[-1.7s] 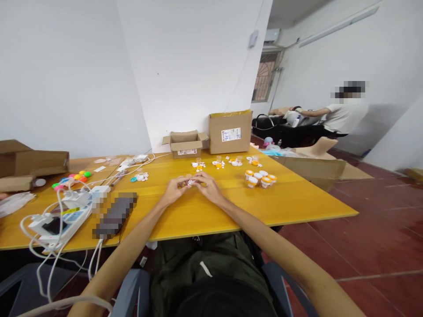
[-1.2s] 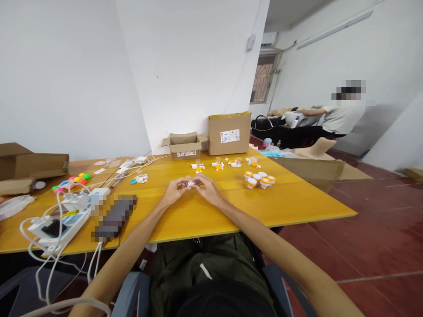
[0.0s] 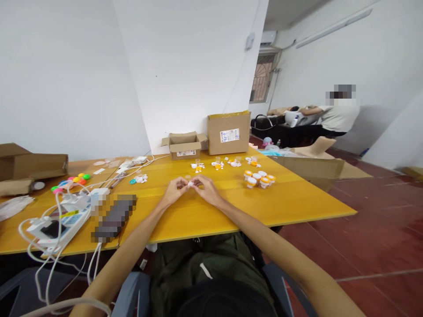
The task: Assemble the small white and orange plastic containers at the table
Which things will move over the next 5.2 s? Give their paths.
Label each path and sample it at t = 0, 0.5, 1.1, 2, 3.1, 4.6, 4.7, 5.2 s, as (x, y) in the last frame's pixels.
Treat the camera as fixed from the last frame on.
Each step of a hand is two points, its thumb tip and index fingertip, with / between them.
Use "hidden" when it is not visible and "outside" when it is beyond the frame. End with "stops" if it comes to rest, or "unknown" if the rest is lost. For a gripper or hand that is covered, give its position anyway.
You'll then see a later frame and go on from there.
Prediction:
small white round container base: (190, 184) (190, 184) (190, 184) (190, 184) (191, 184) (179, 186) (180, 186) (186, 189)
left hand: (193, 187)/(188, 187) (193, 187)/(187, 189) (193, 186)/(188, 188) (192, 187)/(187, 188) (193, 187)/(189, 189) (183, 190)/(184, 183) (184, 190)/(185, 183) (190, 194)/(189, 185)

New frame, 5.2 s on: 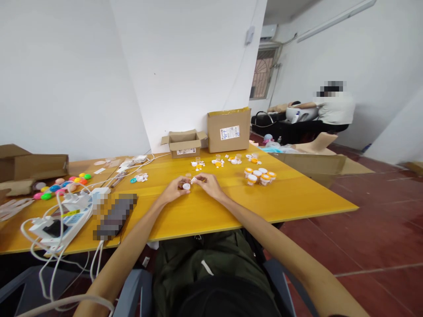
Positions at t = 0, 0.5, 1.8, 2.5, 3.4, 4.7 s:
left hand: (191, 192)/(189, 184) (193, 192)/(192, 184) (189, 184)/(191, 183) stops
right hand: (191, 181)/(191, 182) (191, 182)/(190, 183) (188, 189)/(190, 184) (188, 184)/(189, 187) stops

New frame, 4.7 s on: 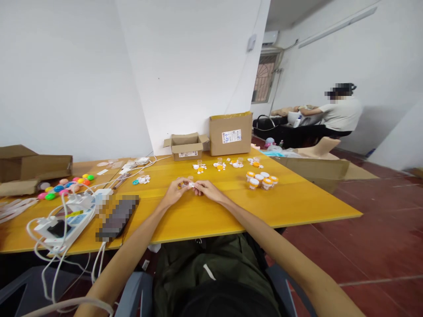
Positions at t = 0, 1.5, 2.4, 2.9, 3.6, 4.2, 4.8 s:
left hand: (191, 185)/(192, 184) (192, 187)/(193, 185) (195, 189)/(194, 187) (195, 189)/(195, 188) (195, 190)/(195, 186) (188, 190)/(185, 188) (194, 195)/(191, 192)

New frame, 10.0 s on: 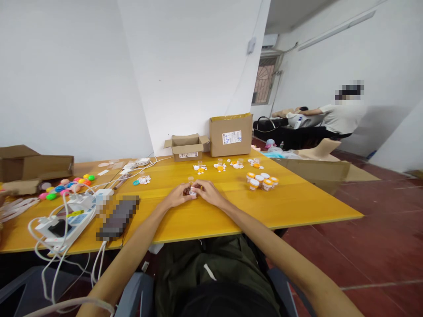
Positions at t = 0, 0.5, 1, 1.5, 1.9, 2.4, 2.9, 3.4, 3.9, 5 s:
right hand: (190, 189)/(189, 192) (192, 188)/(189, 192) (191, 189)/(189, 191) (190, 190)/(191, 191) (191, 189)/(188, 190) (189, 191)/(191, 192) (189, 191)/(192, 192) (193, 183)/(198, 190) (193, 187)/(191, 189) (194, 188)/(190, 189)

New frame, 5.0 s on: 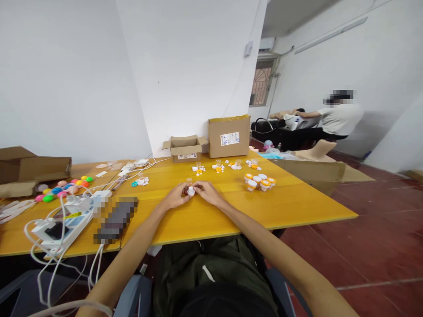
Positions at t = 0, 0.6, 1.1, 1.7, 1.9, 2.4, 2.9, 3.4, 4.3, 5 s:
left hand: (192, 197)/(193, 191) (187, 196)/(193, 189) (190, 195)/(192, 190) (187, 193)/(187, 190) (187, 193)/(186, 190) (187, 193)/(186, 190) (188, 193)/(186, 191) (188, 188)/(186, 184) (189, 190)/(187, 185) (190, 189)/(189, 186)
right hand: (192, 189)/(189, 191) (192, 190)/(188, 191) (191, 191)/(189, 192) (191, 186)/(187, 178) (189, 186)/(183, 180) (192, 186)/(186, 182) (186, 189)/(181, 190) (189, 185)/(185, 186) (189, 186)/(186, 189) (186, 192)/(182, 186)

